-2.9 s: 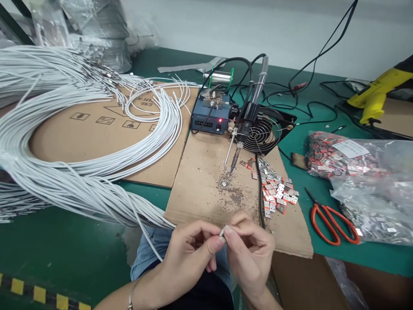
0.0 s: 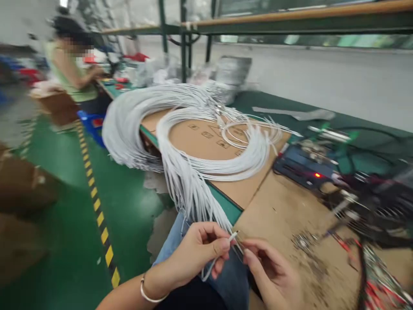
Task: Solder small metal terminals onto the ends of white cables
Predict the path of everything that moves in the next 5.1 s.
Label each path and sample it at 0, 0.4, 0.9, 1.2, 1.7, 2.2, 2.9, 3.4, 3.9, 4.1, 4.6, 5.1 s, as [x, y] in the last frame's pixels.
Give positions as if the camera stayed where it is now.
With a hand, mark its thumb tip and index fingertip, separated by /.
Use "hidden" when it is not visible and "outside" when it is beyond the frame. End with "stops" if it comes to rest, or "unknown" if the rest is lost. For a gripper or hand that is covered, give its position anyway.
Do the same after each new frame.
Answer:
white cable: [206, 274] [212, 241] [226, 242] [259, 286] [286, 293] [234, 241] [234, 241] [251, 278] [254, 278] [256, 277] [260, 279] [261, 279]
left hand: [232, 239]/[228, 248] [269, 271]/[274, 279] [296, 287]/[295, 279] [293, 258]/[289, 269] [284, 252]/[262, 278] [297, 280]/[311, 293] [311, 284]/[299, 286] [304, 286]/[312, 290] [302, 285]/[312, 288] [301, 280]/[313, 284] [304, 281]/[311, 286] [305, 286]/[314, 288]

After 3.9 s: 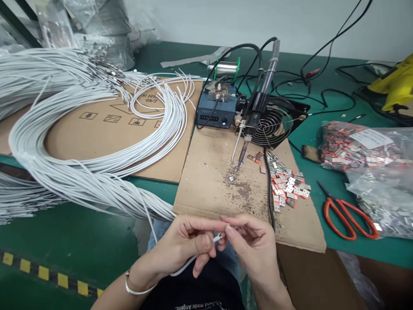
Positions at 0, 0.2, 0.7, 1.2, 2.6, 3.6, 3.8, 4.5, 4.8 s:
white cable: [177, 272] [179, 270] [184, 267] [186, 265] [167, 226] [188, 208] [188, 206] [180, 198] [174, 196]
small metal connector terminal: hidden hidden hidden hidden [295, 163] [236, 173] [236, 171] hidden hidden
left hand: [218, 242]/[230, 232] [217, 237]/[230, 227] [220, 234]/[231, 228] [224, 236]/[233, 228] [204, 192]/[201, 199] [232, 173]/[233, 177] [231, 172]/[234, 176] [224, 174]/[227, 176] [221, 172]/[225, 174]
right hand: [221, 231]/[221, 225] [223, 230]/[221, 222] [224, 229]/[224, 219] [224, 227]/[225, 222] [296, 168]/[290, 169] [238, 170]/[238, 176] [237, 170]/[236, 174] [306, 145]/[304, 146] [309, 136]/[305, 140]

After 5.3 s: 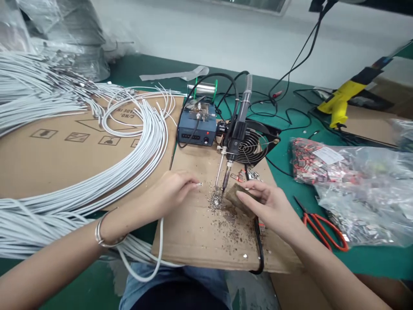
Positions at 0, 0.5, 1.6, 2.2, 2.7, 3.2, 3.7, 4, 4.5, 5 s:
white cable: [160, 254] [158, 257] [157, 249] [161, 257] [168, 251] [173, 248] [175, 247] [175, 246] [177, 245] [178, 240]
small metal connector terminal: hidden hidden [259, 187] [258, 188] [223, 196] stops
brown cleaning sponge: [241, 199] [245, 203] [283, 168] stops
left hand: [197, 186]/[199, 190] [196, 183]/[199, 185] [206, 198]/[204, 205] [214, 203]/[215, 207] [216, 197]/[214, 202] [217, 198]/[218, 203] [218, 198]/[222, 204] stops
right hand: [236, 195]/[237, 194] [240, 206]/[240, 203] [265, 189]/[262, 191] [266, 188]/[261, 190] [223, 196]/[222, 195] [222, 195]/[224, 199] stops

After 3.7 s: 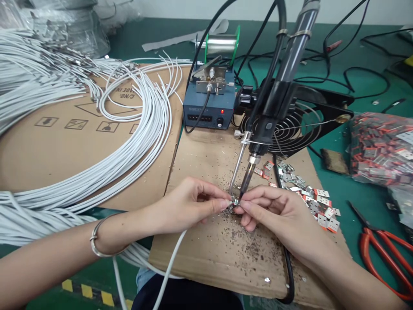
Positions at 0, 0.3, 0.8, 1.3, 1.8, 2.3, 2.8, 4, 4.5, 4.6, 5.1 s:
white cable: [168, 272] [167, 272] [169, 270] [171, 265] [172, 265] [173, 265] [174, 265] [173, 269] [174, 268] stops

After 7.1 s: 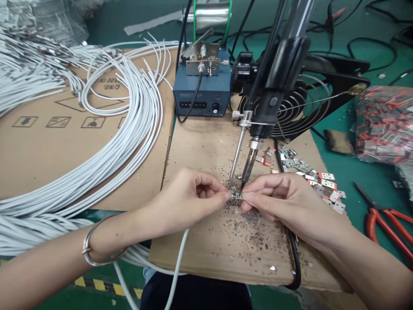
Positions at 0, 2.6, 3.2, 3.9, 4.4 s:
white cable: [177, 270] outside stops
small metal connector terminal: [237, 196] outside stops
right hand: [238, 201]/[240, 202] outside unknown

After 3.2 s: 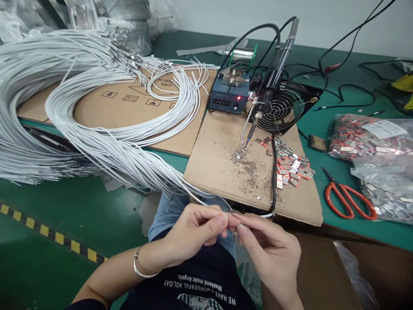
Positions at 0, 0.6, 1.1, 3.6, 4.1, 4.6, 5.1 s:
white cable: hidden hidden hidden [191, 126] [212, 191] [207, 205] [169, 182]
left hand: [235, 220]/[244, 233] [238, 219]/[244, 236] [239, 220]/[243, 239] [217, 133]/[196, 149] [203, 217]/[200, 216] [215, 181]/[201, 188] [235, 195]/[222, 199]

